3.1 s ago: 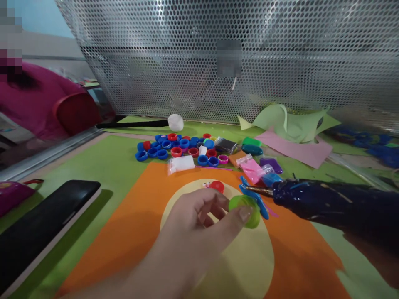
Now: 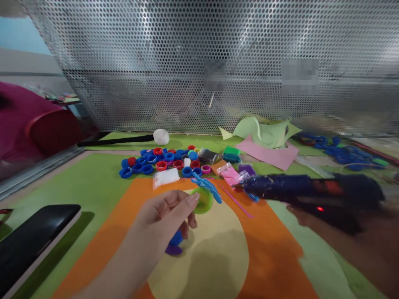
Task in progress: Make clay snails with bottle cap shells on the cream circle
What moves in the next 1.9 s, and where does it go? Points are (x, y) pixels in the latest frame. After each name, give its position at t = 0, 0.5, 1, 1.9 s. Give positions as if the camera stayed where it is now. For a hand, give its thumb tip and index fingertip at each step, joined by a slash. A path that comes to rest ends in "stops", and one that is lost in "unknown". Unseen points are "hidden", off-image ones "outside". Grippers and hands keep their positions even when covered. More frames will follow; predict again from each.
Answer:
blue clay snail with green bottle cap shell: (203, 197) (211, 203) (221, 202) (246, 221)
dark blue hot glue gun: hidden (353, 189) (334, 204) (358, 212)
left hand: (197, 194)/(192, 215) (207, 201)/(202, 216) (219, 201)/(216, 203) (244, 215)/(240, 222)

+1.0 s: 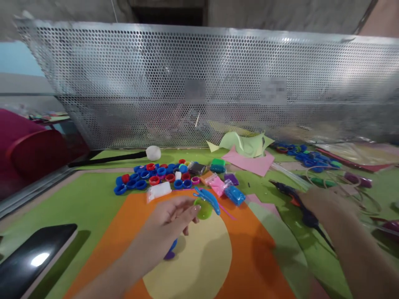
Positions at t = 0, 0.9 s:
blue clay snail with green bottle cap shell: (205, 206) (223, 218)
dark blue hot glue gun: (299, 202) (285, 201)
left hand: (203, 205)/(202, 208) (220, 213)/(220, 220)
right hand: (289, 179)/(308, 196) (228, 226)/(218, 210)

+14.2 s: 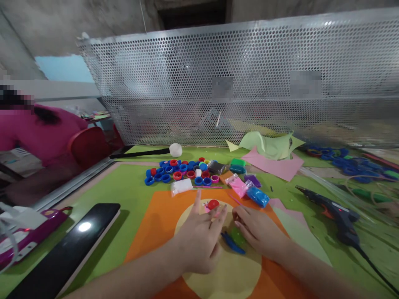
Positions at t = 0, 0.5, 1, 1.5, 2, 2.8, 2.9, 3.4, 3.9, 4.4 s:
plastic bag of white clay: (182, 187) (182, 187) (185, 182) (198, 191) (205, 190) (198, 206) (200, 205) (198, 195) (209, 197) (207, 207)
left hand: (215, 243)/(231, 211) (167, 191)/(175, 182) (181, 192)/(181, 185) (188, 197)/(190, 203) (193, 208)/(196, 217) (203, 211)/(199, 222) (201, 208)/(198, 220) (191, 202)/(187, 210) (186, 202)/(198, 199) (192, 209)/(201, 207)
right hand: (236, 222)/(236, 226) (235, 219)/(236, 224) (219, 204)/(217, 199) (196, 195)/(207, 205) (202, 199)/(208, 211) (197, 201)/(202, 213) (199, 196)/(204, 209) (200, 205)/(205, 191) (199, 210)/(200, 197) (201, 221)/(197, 205)

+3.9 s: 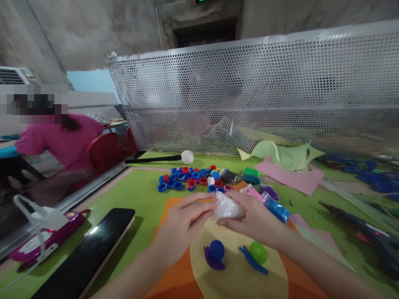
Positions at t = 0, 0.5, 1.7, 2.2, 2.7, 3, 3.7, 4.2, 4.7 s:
plastic bag of white clay: (228, 208) (227, 218) (220, 225) (223, 219) (222, 220) (223, 217) (225, 223) (237, 202) (233, 213)
small piece of white clay: hidden hidden hidden hidden hidden hidden hidden (192, 193) (199, 201)
left hand: (206, 212)/(218, 209) (210, 220)/(220, 218) (210, 232)/(209, 238) (208, 224)/(213, 230) (207, 219)/(209, 224) (207, 220)/(211, 221) (213, 227)/(215, 232) (196, 191)/(198, 198) (213, 218)/(217, 210)
right hand: (218, 221)/(218, 207) (220, 233)/(215, 215) (219, 238)/(218, 227) (217, 235)/(220, 221) (215, 237)/(221, 226) (216, 232)/(220, 222) (215, 238)/(216, 223) (226, 197)/(225, 197) (220, 205)/(221, 205)

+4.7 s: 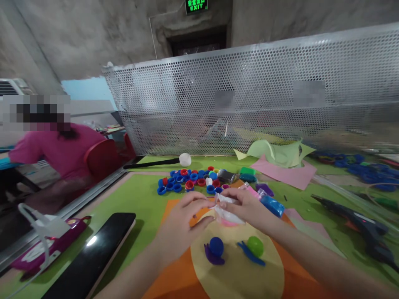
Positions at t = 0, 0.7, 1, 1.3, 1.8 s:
plastic bag of white clay: (228, 209) (224, 215) (226, 210) (227, 196) (202, 196)
small piece of white clay: (196, 200) (206, 212) (211, 218) (204, 194) hidden
left hand: (210, 215)/(214, 208) (210, 221)/(214, 222) (211, 217)/(209, 219) (198, 194)/(201, 201) (207, 208)/(202, 210)
right hand: (217, 203)/(218, 203) (218, 228)/(217, 218) (220, 216)/(218, 209) (218, 197)/(221, 189) (208, 195)/(206, 191)

